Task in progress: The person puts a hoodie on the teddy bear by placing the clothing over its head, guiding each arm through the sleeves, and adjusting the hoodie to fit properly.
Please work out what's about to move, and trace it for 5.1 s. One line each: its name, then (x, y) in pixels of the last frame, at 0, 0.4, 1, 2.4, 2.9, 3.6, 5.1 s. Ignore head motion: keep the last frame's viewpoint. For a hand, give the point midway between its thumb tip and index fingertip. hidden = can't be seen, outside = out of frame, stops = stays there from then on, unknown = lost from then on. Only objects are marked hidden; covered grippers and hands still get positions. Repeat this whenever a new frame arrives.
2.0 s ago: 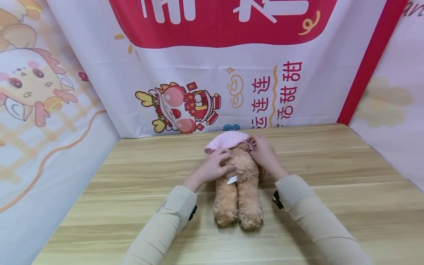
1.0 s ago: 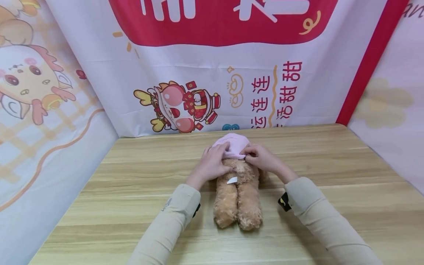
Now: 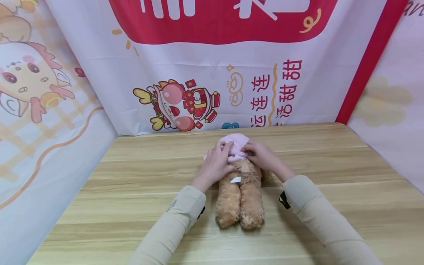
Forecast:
pink toy hoodie: (235, 146) (236, 147) (236, 148) (239, 152) (238, 157) (242, 156) (239, 143)

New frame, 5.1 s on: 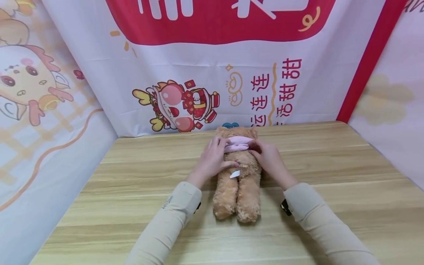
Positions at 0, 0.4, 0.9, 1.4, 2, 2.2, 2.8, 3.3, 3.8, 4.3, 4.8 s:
pink toy hoodie: (239, 144) (240, 142) (238, 141) (239, 145) (239, 147) (239, 148) (238, 149) (237, 146) (238, 142) (239, 146) (245, 153)
left hand: (232, 153) (238, 157) (235, 155) (230, 161) (228, 159) (227, 161) (228, 164) (224, 158) (230, 158) (231, 157) (229, 161)
right hand: (245, 148) (250, 145) (248, 150) (250, 161) (252, 163) (252, 163) (254, 166) (252, 162) (246, 153) (246, 161) (248, 136)

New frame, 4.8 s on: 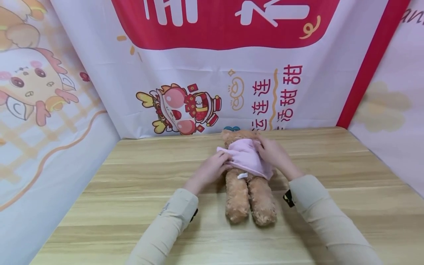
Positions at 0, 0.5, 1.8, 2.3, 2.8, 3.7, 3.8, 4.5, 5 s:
brown teddy bear: (246, 172) (250, 180) (246, 166) (246, 167) (244, 166) (245, 163) (245, 163) (249, 167) (236, 167)
pink toy hoodie: (246, 156) (253, 163) (256, 149) (253, 147) (247, 145) (245, 144) (246, 145) (241, 149) (232, 147)
left hand: (231, 163) (232, 167) (237, 154) (239, 154) (234, 153) (235, 147) (238, 147) (233, 155) (227, 147)
right hand: (249, 139) (254, 142) (269, 142) (262, 157) (255, 157) (257, 149) (257, 149) (245, 146) (236, 151)

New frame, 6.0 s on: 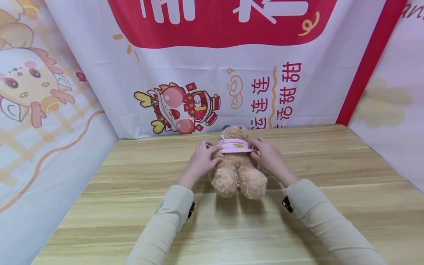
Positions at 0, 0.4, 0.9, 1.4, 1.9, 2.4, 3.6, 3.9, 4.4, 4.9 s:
brown teddy bear: (236, 160) (236, 161) (237, 160) (237, 165) (236, 162) (238, 164) (238, 170) (240, 173) stops
pink toy hoodie: (235, 146) (235, 147) (238, 147) (237, 151) (236, 149) (239, 150) (240, 156) stops
left hand: (220, 153) (216, 154) (219, 151) (217, 157) (217, 154) (239, 158) (239, 163) (239, 165) (240, 165) (243, 165)
right hand: (247, 151) (245, 157) (252, 156) (251, 158) (252, 158) (255, 152) (257, 164) (263, 154) (257, 155) (265, 153)

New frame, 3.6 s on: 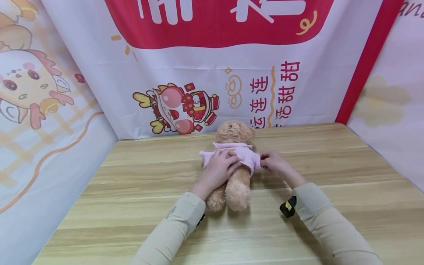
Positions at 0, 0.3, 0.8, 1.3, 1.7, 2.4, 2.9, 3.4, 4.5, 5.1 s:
pink toy hoodie: (239, 155) (240, 157) (238, 155) (241, 156) (239, 155) (239, 155) (239, 155) (240, 155) (234, 154) (229, 157)
left hand: (238, 162) (238, 165) (239, 165) (242, 165) (241, 166) (240, 166) (239, 166) (239, 167) (225, 161) (203, 148)
right hand: (256, 163) (262, 153) (256, 154) (264, 153) (263, 145) (260, 146) (260, 146) (251, 150) (240, 145) (231, 158)

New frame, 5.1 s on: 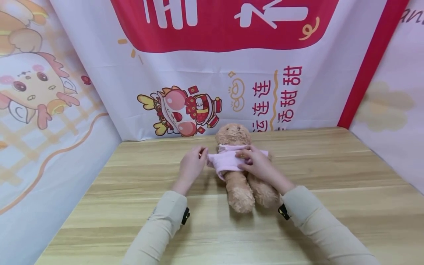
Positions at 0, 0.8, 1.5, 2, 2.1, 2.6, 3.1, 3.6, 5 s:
left hand: (206, 150) (210, 155) (213, 155) (216, 157) (216, 157) (218, 157) (219, 156) (218, 155) (213, 151)
right hand: (234, 160) (242, 160) (242, 160) (243, 160) (243, 160) (240, 161) (233, 161) stops

